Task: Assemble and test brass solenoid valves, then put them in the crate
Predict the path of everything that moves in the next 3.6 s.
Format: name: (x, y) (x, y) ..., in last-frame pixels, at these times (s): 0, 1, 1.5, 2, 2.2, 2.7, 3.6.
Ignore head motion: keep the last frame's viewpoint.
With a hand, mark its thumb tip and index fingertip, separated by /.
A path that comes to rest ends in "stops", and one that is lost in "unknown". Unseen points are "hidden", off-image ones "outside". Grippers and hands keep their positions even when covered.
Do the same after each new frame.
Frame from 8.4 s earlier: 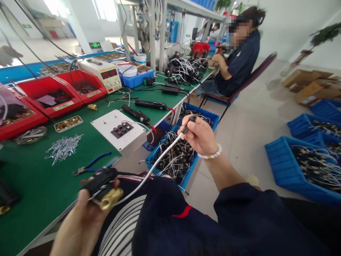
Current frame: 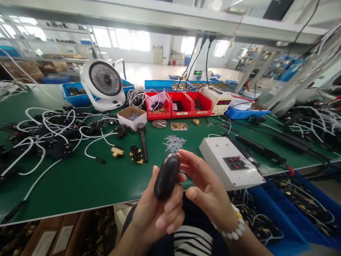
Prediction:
black earbud case: (167, 177) hidden hidden hidden (162, 199) (188, 207) (195, 220)
white power bank with built-in cables: outside outside outside outside (112, 157) (161, 168) (165, 172)
left hand: (157, 166)/(189, 178) outside outside outside (69, 172)/(76, 159) (148, 175)/(137, 155) (141, 174)/(126, 159)

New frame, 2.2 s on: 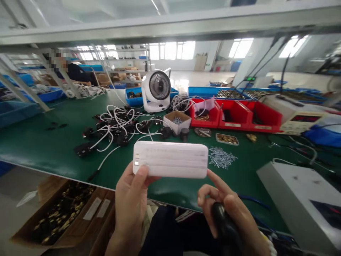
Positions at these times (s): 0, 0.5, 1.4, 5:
black earbud case: (226, 228) (258, 254) outside (263, 232)
white power bank with built-in cables: (170, 159) (219, 186) (229, 194) (193, 193)
left hand: (144, 164)/(145, 153) (214, 192)/(201, 165) (204, 187)/(195, 168) (244, 217)/(241, 211)
right hand: (226, 192)/(199, 170) (250, 207)/(226, 220) (281, 243)/(238, 217) (263, 188)/(239, 195)

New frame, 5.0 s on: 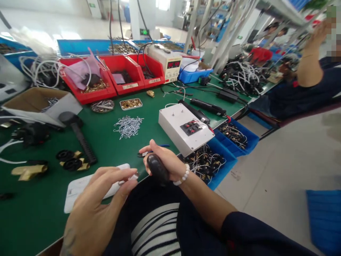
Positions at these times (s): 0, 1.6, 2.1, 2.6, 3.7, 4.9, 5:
black earbud case: (158, 169) (124, 174) (103, 185) (111, 190) (119, 196) (131, 166) (131, 166)
right hand: (148, 137)/(140, 153) (124, 170)/(122, 154) (127, 186)/(109, 185) (128, 190)/(123, 169) (139, 194)/(132, 169) (131, 174)/(125, 185) (129, 179)/(129, 188)

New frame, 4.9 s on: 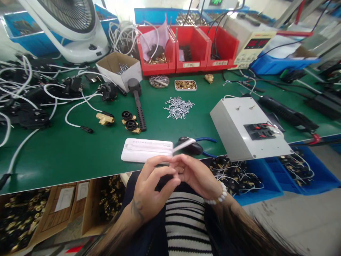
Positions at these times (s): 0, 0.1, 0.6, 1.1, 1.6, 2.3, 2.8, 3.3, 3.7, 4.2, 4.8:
black earbud case: (190, 146) (190, 146) (190, 146) (198, 145) (187, 137) (188, 129) (184, 130) (181, 136) (184, 135) (191, 147) (195, 138)
left hand: (175, 177)/(175, 171) (170, 173)/(171, 170) (159, 167)/(158, 163) (175, 165)/(168, 151) (161, 154)/(170, 146) (175, 137)/(173, 116) (163, 127)/(166, 116) (171, 135)/(174, 128) (166, 149)/(166, 127) (161, 154)/(169, 135) (172, 130)/(171, 125)
right hand: (182, 155)/(171, 162) (178, 159)/(173, 166) (199, 155)/(202, 142) (190, 153)/(188, 135) (178, 152)/(179, 144) (192, 148)/(185, 120) (201, 148)/(197, 120) (170, 166)/(176, 115) (168, 165)/(195, 106) (178, 160)/(191, 127) (200, 129)/(185, 143)

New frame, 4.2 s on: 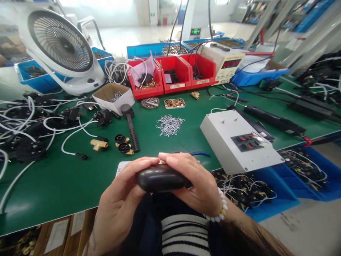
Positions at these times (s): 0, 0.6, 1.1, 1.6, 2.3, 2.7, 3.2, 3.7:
black earbud case: (162, 178) (174, 162) (201, 158) (233, 171) (191, 188) (187, 174) (177, 176) (176, 178)
left hand: (146, 180)/(150, 162) (156, 153)/(159, 146) (157, 157)/(160, 149) (170, 177)/(173, 174) (184, 190)/(189, 166) (187, 196)/(177, 166) (175, 190)/(162, 150) (175, 195)/(162, 151)
right hand: (164, 185)/(164, 157) (183, 150)/(172, 164) (210, 151)/(194, 155) (239, 174)/(227, 160) (202, 182)/(191, 161) (205, 174)/(177, 144) (185, 194)/(167, 152) (183, 199)/(160, 158)

